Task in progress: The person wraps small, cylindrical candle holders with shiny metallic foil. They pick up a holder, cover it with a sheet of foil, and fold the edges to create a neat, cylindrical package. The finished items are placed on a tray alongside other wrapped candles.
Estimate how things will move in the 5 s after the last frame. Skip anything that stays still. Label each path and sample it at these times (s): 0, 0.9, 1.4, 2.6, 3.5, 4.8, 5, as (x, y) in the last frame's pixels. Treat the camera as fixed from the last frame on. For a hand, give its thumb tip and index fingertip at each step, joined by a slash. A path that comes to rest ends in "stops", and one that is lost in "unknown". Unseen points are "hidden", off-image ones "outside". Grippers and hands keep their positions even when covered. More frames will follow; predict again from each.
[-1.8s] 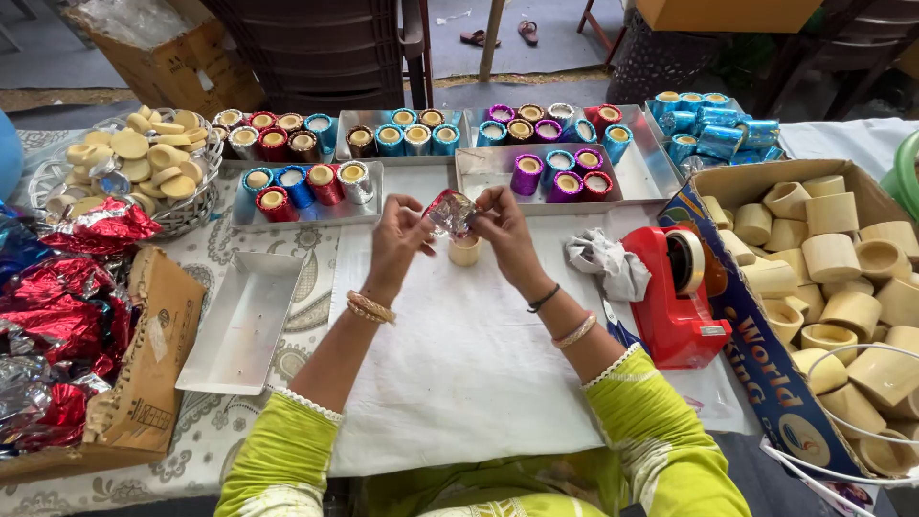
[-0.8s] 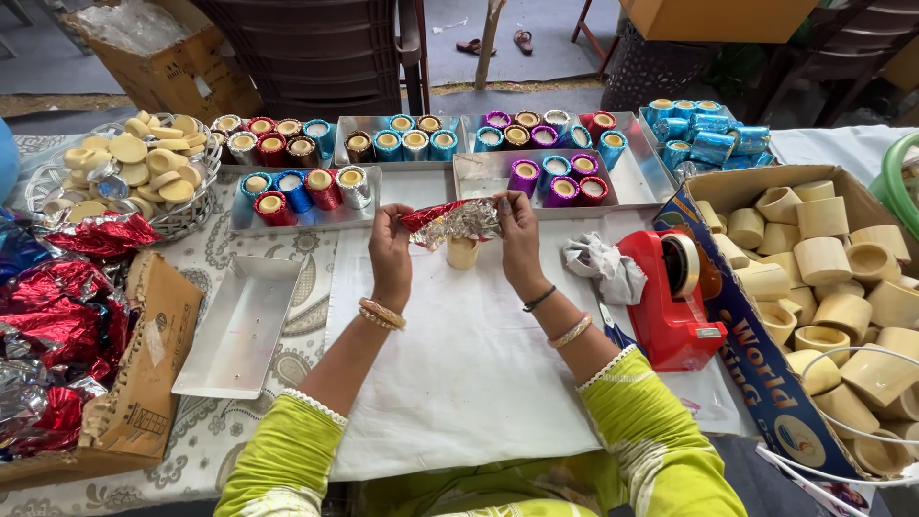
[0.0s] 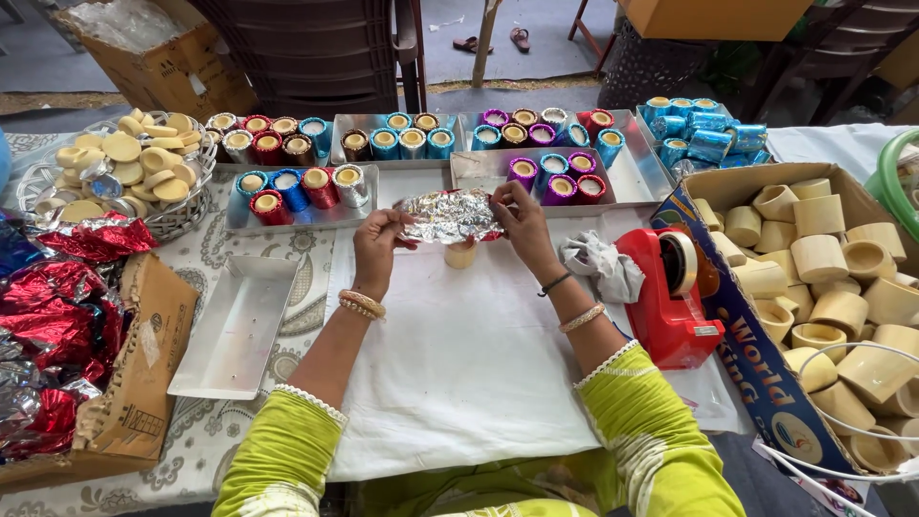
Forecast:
red and silver foil sheet: (449, 218) (444, 219) (449, 222) (448, 279) (457, 281) (450, 251) (450, 251)
left hand: (396, 218)/(403, 220) (409, 245)/(415, 209) (422, 256)/(430, 203) (443, 232)/(430, 221) (451, 243)/(440, 220) (418, 216)/(422, 225) (421, 218)/(423, 223)
right hand: (494, 205)/(496, 202) (494, 242)/(499, 232) (484, 218)/(496, 206) (457, 248)/(460, 217) (465, 226)/(465, 221) (483, 214)/(486, 203) (483, 208)/(474, 203)

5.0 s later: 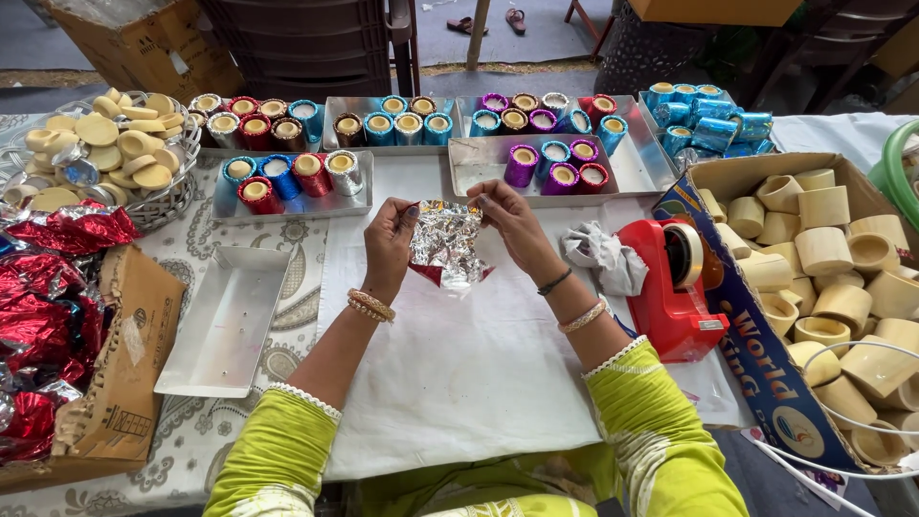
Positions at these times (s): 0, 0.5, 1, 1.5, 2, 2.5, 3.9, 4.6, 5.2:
red and silver foil sheet: (447, 243) (446, 254) (445, 251) (440, 251) (432, 242) (416, 221) (455, 249) (451, 264) (455, 268)
cream cylindrical candle holder: hidden hidden hidden hidden hidden hidden hidden (488, 255) (469, 211)
left hand: (418, 208)/(419, 213) (416, 210)/(416, 214) (412, 208)/(412, 213) (405, 206)/(404, 211) (387, 198)/(385, 201) (365, 193)/(364, 199) (490, 299)/(489, 298) (445, 248)/(426, 221) (437, 248)/(443, 230)
right hand: (481, 199)/(472, 193) (479, 202)/(483, 195) (483, 197)/(481, 185) (485, 194)/(477, 192) (468, 209)/(468, 221) (463, 252)/(462, 229) (488, 217)/(493, 211) (469, 247)/(459, 216) (464, 232)/(472, 196)

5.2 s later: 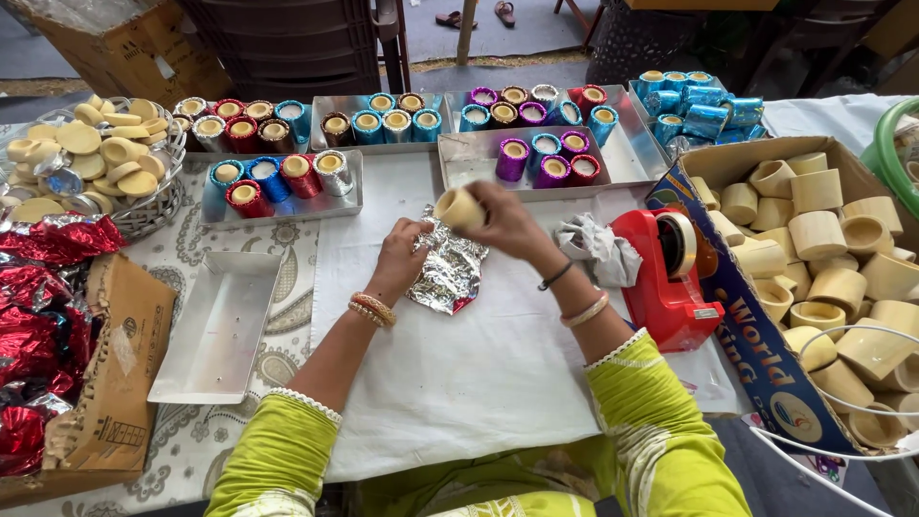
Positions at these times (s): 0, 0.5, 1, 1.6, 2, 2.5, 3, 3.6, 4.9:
cream cylindrical candle holder: (459, 210) (446, 244) (447, 248) (447, 252) (446, 251) (448, 255) (450, 254) (446, 252) (442, 246)
left hand: (429, 247)/(435, 230) (428, 250)/(435, 217) (441, 262)/(445, 230) (446, 259)/(435, 240) (445, 261)/(432, 212) (442, 255)/(430, 245) stops
right hand: (455, 230)/(462, 194) (441, 266)/(446, 226) (470, 226)/(490, 219) (465, 238)/(468, 235) (465, 251)/(468, 242) (461, 248)/(452, 234) (465, 252)/(454, 250) (443, 247)/(451, 233) (471, 309)/(442, 262)

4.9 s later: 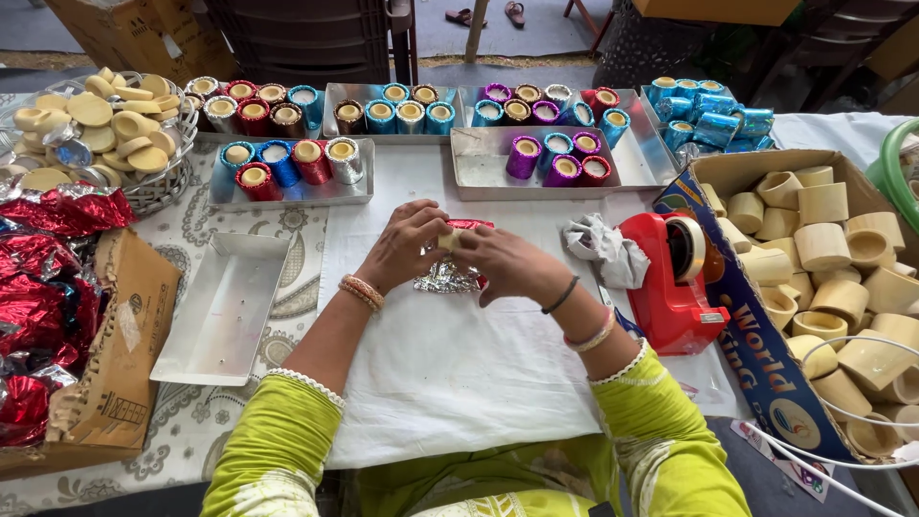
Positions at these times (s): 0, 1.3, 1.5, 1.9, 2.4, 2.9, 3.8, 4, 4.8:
red and silver foil sheet: (452, 261) (456, 244) (457, 245) (460, 252) (462, 255) (459, 256) (454, 238) (443, 223) (467, 253)
left hand: (445, 252)/(447, 232) (447, 235)/(441, 226) (449, 235)/(440, 221) (448, 238)/(450, 229) (447, 246)/(451, 243) (444, 241)/(450, 239) (458, 244)/(446, 215) (443, 225)/(432, 198) (463, 271)/(466, 229)
right hand: (477, 304)/(451, 256) (465, 228)/(473, 222) (466, 232)/(475, 227) (468, 235)/(472, 223) (462, 238)/(467, 232) (462, 238)/(465, 236) (496, 208)/(492, 211) (489, 228)/(483, 210) (488, 262)/(484, 248)

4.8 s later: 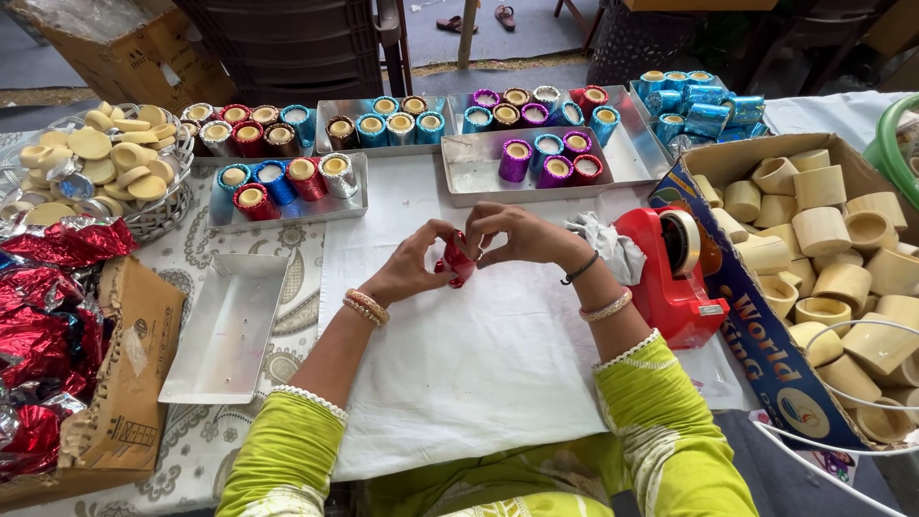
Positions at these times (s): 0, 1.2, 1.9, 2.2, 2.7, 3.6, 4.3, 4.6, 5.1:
left hand: (456, 277)/(456, 234) (454, 246)/(439, 226) (449, 242)/(438, 225) (456, 251)/(449, 223) (449, 241)/(446, 233) (448, 236)/(437, 234) (457, 257)/(439, 232) (449, 249)/(442, 239) (445, 242)/(441, 237)
right hand: (478, 266)/(473, 253) (469, 264)/(465, 240) (459, 250)/(463, 238) (458, 243)/(464, 216) (459, 233)/(467, 212) (459, 241)/(459, 221) (454, 237)/(454, 232) (455, 236)/(457, 231) (456, 244)/(451, 233)

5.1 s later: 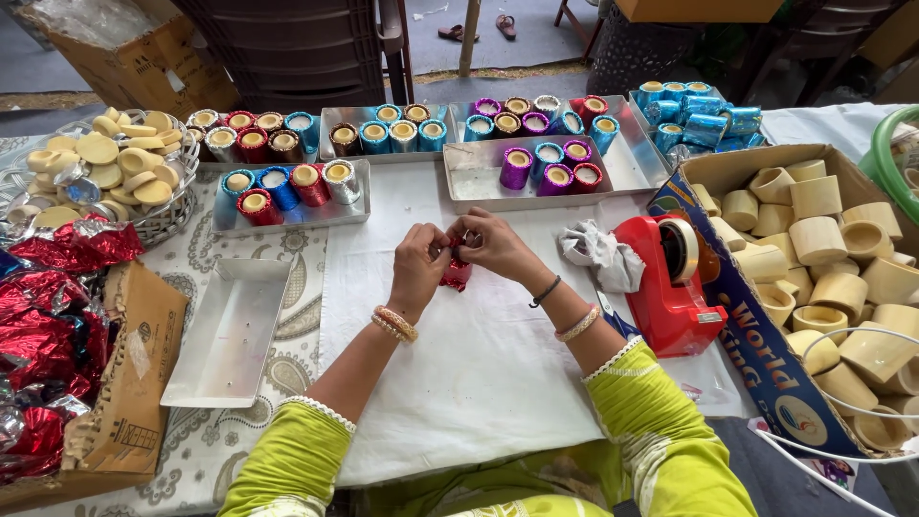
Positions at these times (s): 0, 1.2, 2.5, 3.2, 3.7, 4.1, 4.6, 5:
left hand: (447, 248)/(443, 243) (448, 247)/(444, 231) (451, 254)/(446, 227) (452, 255)/(453, 234) (440, 251)/(441, 225) (450, 273)/(457, 249) (460, 276)/(456, 249) (457, 267)/(450, 245)
right hand: (457, 251)/(452, 240) (459, 251)/(465, 232) (464, 247)/(456, 231) (467, 253)/(466, 230) (462, 255)/(462, 244) (463, 269)/(462, 246) (465, 263)/(463, 240) (469, 239)/(463, 229)

